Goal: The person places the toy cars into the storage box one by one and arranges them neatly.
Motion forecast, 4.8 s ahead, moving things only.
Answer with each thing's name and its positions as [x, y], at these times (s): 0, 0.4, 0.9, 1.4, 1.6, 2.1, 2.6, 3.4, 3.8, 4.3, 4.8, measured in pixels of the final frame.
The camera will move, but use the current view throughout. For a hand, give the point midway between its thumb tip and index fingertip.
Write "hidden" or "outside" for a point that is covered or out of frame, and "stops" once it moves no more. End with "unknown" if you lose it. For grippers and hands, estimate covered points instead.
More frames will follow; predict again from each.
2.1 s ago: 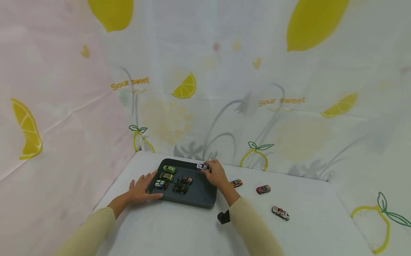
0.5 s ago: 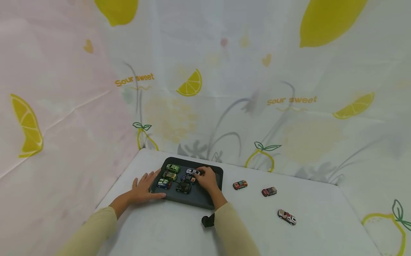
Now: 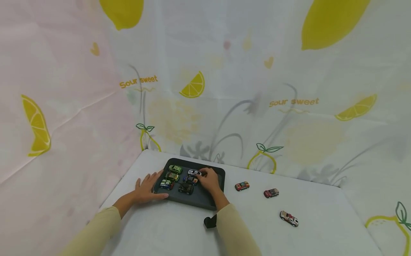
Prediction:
white and red toy car: [289, 218] [289, 218] [289, 218] [289, 218] [289, 218] [289, 218] [289, 218] [289, 218] [289, 218] [285, 215] [272, 210]
right hand: [194, 174] [194, 174] [194, 174] [194, 171] [196, 165] [226, 168] [263, 180] [284, 199] [281, 211] [277, 216] [267, 213]

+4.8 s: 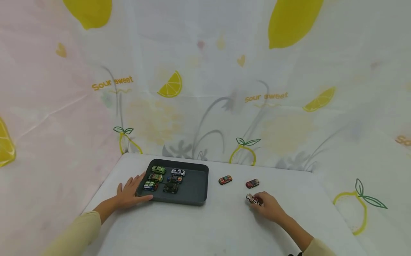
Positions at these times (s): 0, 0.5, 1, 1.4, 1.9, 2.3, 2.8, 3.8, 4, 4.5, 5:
white and red toy car: [254, 200] [242, 197] [238, 200] [235, 201] [228, 193] [213, 178] [199, 181] [192, 189] stops
right hand: [250, 203] [238, 200] [235, 203] [230, 202] [225, 196] [210, 181] [195, 183] [190, 191] stops

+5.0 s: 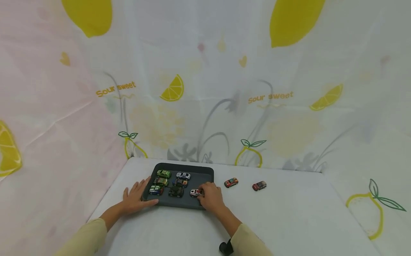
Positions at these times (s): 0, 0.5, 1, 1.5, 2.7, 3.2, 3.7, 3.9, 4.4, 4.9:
dark red and black toy car: [259, 186] [259, 186] [259, 186] [259, 186] [259, 186] [258, 188] [250, 188] [248, 183] [229, 175] [209, 177]
right hand: [194, 195] [193, 194] [200, 179] [227, 178] [255, 184] [253, 189] [248, 191] [245, 186] [226, 178] [205, 179]

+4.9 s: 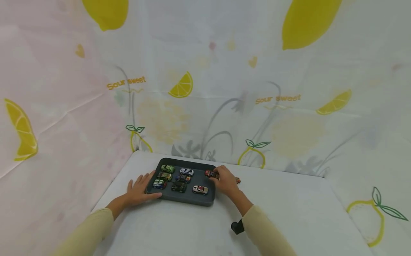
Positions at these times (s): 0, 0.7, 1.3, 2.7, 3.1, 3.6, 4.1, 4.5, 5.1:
dark red and black toy car: [212, 174] [203, 178] [203, 179] stops
right hand: [208, 177] [199, 178] [199, 180] [199, 180] [199, 179] [226, 165] [245, 177] [236, 180] [225, 187]

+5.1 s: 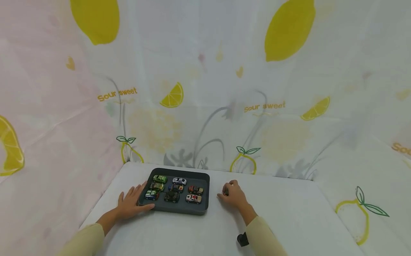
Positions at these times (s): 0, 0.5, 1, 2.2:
orange toy car: [226, 190] [226, 189] [221, 181] [196, 179]
right hand: [219, 194] [222, 192] [217, 183] [192, 180]

